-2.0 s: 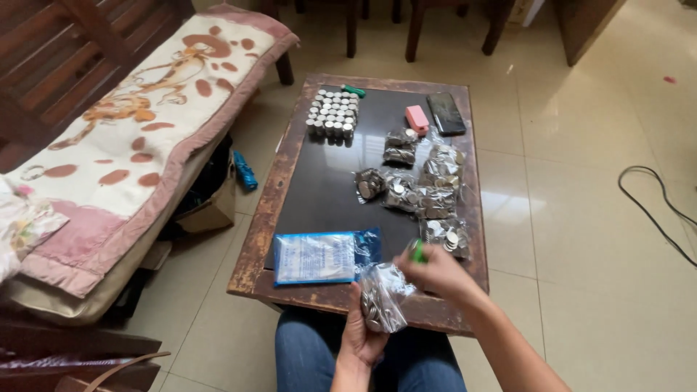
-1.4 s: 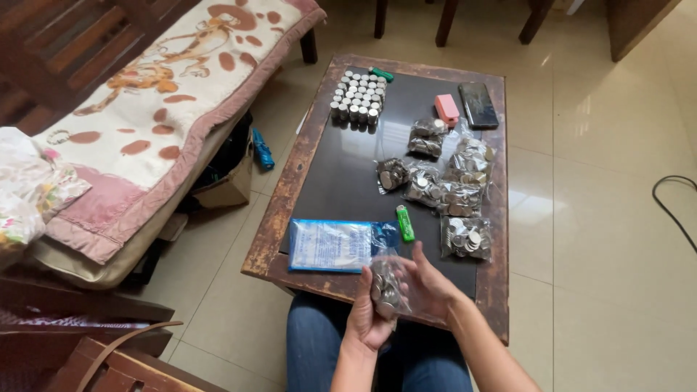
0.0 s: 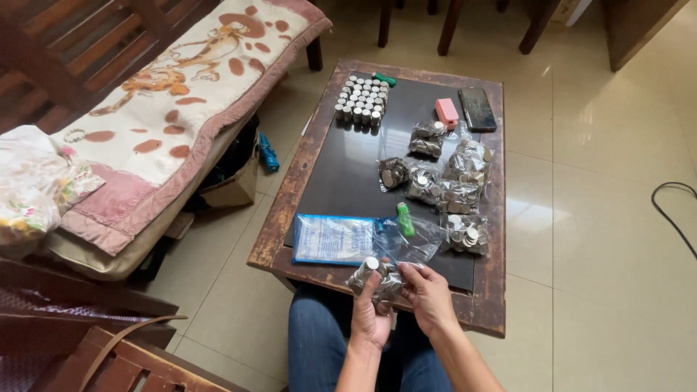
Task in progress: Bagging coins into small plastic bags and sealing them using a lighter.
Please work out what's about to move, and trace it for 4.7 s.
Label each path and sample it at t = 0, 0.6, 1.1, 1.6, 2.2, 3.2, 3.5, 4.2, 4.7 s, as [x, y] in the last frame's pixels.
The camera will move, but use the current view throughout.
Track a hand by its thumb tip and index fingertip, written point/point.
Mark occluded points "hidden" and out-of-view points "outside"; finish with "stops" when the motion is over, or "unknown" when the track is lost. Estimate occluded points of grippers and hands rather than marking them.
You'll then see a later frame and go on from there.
clear bag of coins: [378, 281] [377, 276] [392, 284] [381, 275] [388, 270] [401, 261] [404, 263] [404, 269] [404, 277]
blue pack of plastic bags: [344, 240] [344, 240] [344, 240] [344, 240] [344, 240] [344, 240] [344, 240] [335, 199] [335, 188]
left hand: [378, 272]/[381, 260] [362, 267]/[376, 251] [391, 275]/[397, 259] [384, 265]/[384, 254] [388, 260]/[387, 250] [388, 248]/[388, 243] [400, 258]/[400, 251] [349, 216]/[359, 201] [411, 282]/[407, 268]
right hand: [403, 265]/[400, 265] [411, 255]/[411, 264] [429, 256]/[410, 248] [463, 223]/[451, 208] [414, 251]/[406, 249] [421, 240]/[416, 241] [428, 240]/[420, 238] [441, 245]/[431, 243] [425, 235]/[414, 232]

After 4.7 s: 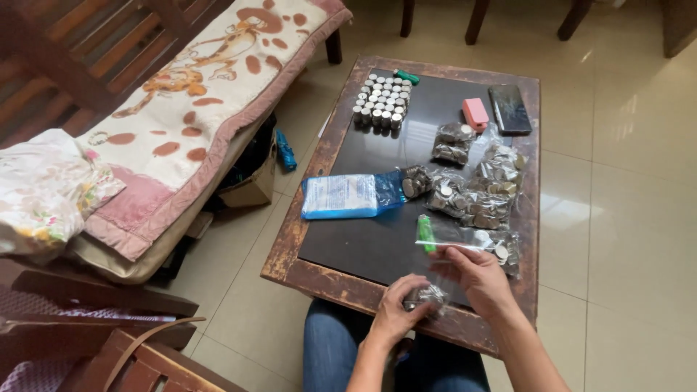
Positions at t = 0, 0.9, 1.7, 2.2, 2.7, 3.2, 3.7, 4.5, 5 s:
clear bag of coins: [425, 296] [361, 261] [372, 257] [370, 258] [374, 256] [364, 268] stops
blue utility knife: hidden hidden hidden hidden hidden [434, 320] [402, 279] [399, 266] [396, 267]
left hand: [433, 301]/[428, 285] [366, 267]/[353, 247] [380, 247]/[385, 238] [378, 248]/[382, 237] [377, 244]/[379, 233] [365, 236]/[380, 236] [375, 241]/[392, 241] [378, 247]/[401, 232] [377, 248]/[402, 231]

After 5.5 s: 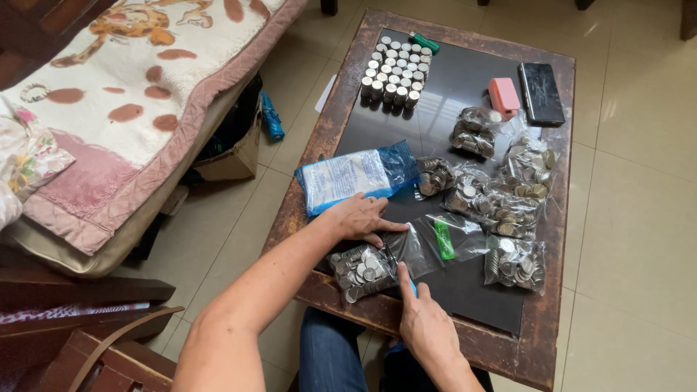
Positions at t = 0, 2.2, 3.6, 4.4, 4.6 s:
clear bag of coins: [364, 271] [360, 271] [431, 178] [444, 148] [444, 148]
empty clear plastic bag piece: hidden [309, 224] [372, 235] [397, 246] [426, 287]
left hand: [382, 245]/[410, 226] [313, 238]/[311, 234] [371, 248]/[370, 248] [398, 263]/[398, 257] [380, 288]/[373, 260]
right hand: [413, 311]/[404, 264] [477, 379]/[468, 370] [439, 176]/[445, 180] [435, 288]/[431, 270] [458, 298]/[453, 293]

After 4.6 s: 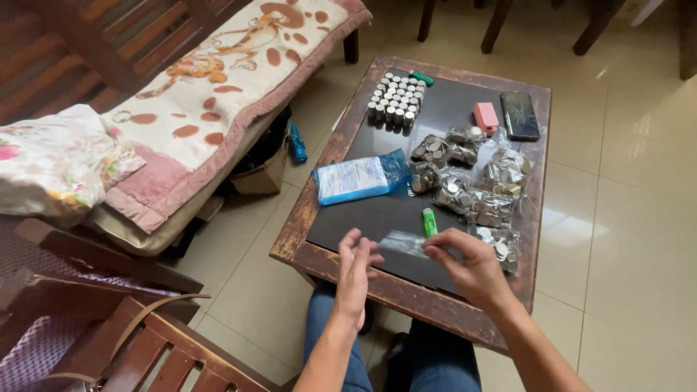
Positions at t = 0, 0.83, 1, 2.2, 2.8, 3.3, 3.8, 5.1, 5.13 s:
empty clear plastic bag piece: [403, 244] [440, 287] [441, 289] [438, 319] [439, 314] [441, 316] [453, 314] [444, 310] [441, 307]
left hand: [366, 241]/[365, 231] [418, 278]/[426, 266] [420, 278]/[427, 266] [417, 282]/[423, 280] [420, 288]/[422, 285] [413, 282]/[426, 288] [434, 297]/[435, 294] [421, 289]/[423, 293] [419, 286]/[420, 290]
right hand: [427, 252]/[424, 249] [467, 280]/[458, 272] [465, 283]/[462, 274] [467, 286]/[466, 282] [475, 303]/[471, 291] [477, 312]/[471, 319] [500, 315]/[488, 320] [509, 306]/[499, 302] [519, 303]/[507, 298]

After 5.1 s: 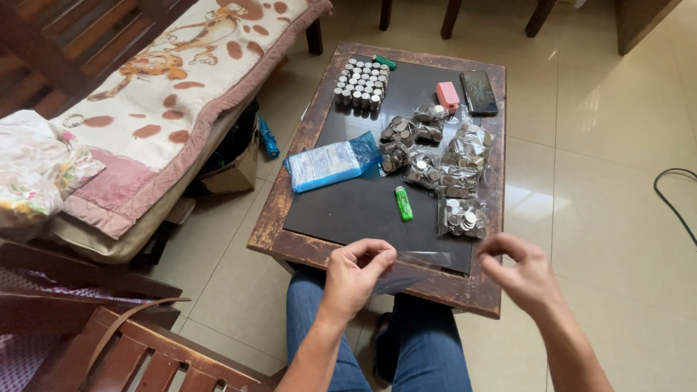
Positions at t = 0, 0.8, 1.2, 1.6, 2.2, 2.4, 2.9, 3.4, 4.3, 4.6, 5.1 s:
bright green lighter: [403, 203] [403, 203] [403, 203] [403, 203] [403, 203] [403, 203] [403, 203] [403, 203] [408, 242] [407, 256] [393, 255]
empty clear plastic bag piece: [416, 269] [424, 275] [421, 279] [424, 274] [419, 273] [418, 272] [411, 271] [383, 262] [366, 278] [363, 291] [365, 292]
left hand: [394, 252]/[396, 256] [416, 264]/[417, 264] [396, 267]/[392, 268] [417, 253]/[418, 254] [409, 250]/[408, 248] [409, 251]/[410, 251] [399, 247]/[399, 252] [366, 222]/[367, 221] [375, 249]/[371, 250] [375, 259]/[369, 260] [378, 262]/[371, 262]
right hand: [487, 259]/[476, 257] [428, 263]/[427, 265] [437, 266]/[435, 267] [434, 256]/[432, 259] [429, 252]/[428, 257] [430, 252]/[428, 256] [425, 256]/[424, 260] [432, 253]/[430, 253] [408, 235]/[393, 235] [414, 233]/[395, 263] [397, 240]/[391, 265]

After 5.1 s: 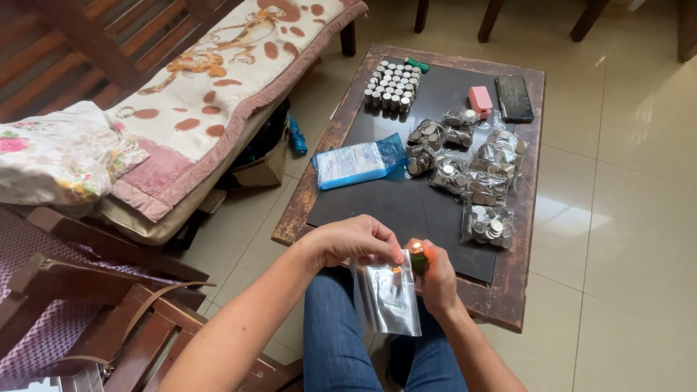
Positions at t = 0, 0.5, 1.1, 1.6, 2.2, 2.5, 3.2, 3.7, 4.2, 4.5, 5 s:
bright green lighter: [418, 260] [419, 263] [420, 274] [420, 284] [420, 299] [421, 308] [425, 332] [428, 313] [437, 274] [449, 262] [446, 274]
empty clear plastic bag piece: [388, 295] [389, 295] [388, 292] [387, 288] [384, 286] [383, 286] [383, 283] [380, 285] [384, 303] [394, 303] [395, 307]
left hand: [403, 266]/[396, 265] [404, 266]/[399, 265] [404, 257]/[398, 259] [403, 254]/[396, 256] [398, 253]/[392, 254] [397, 253]/[391, 255] [398, 249]/[391, 251] [399, 248]/[392, 250] [407, 268]/[403, 273] [415, 261]/[411, 268] [417, 263]/[413, 271]
right hand: [422, 246]/[415, 270] [421, 247]/[414, 271] [422, 257]/[420, 281] [423, 263]/[409, 291] [420, 278]/[408, 304] [422, 285]/[400, 313] [422, 311]/[418, 347] [411, 304]/[401, 299] [416, 265]/[410, 263] [425, 253]/[425, 259] [449, 255]/[437, 281]

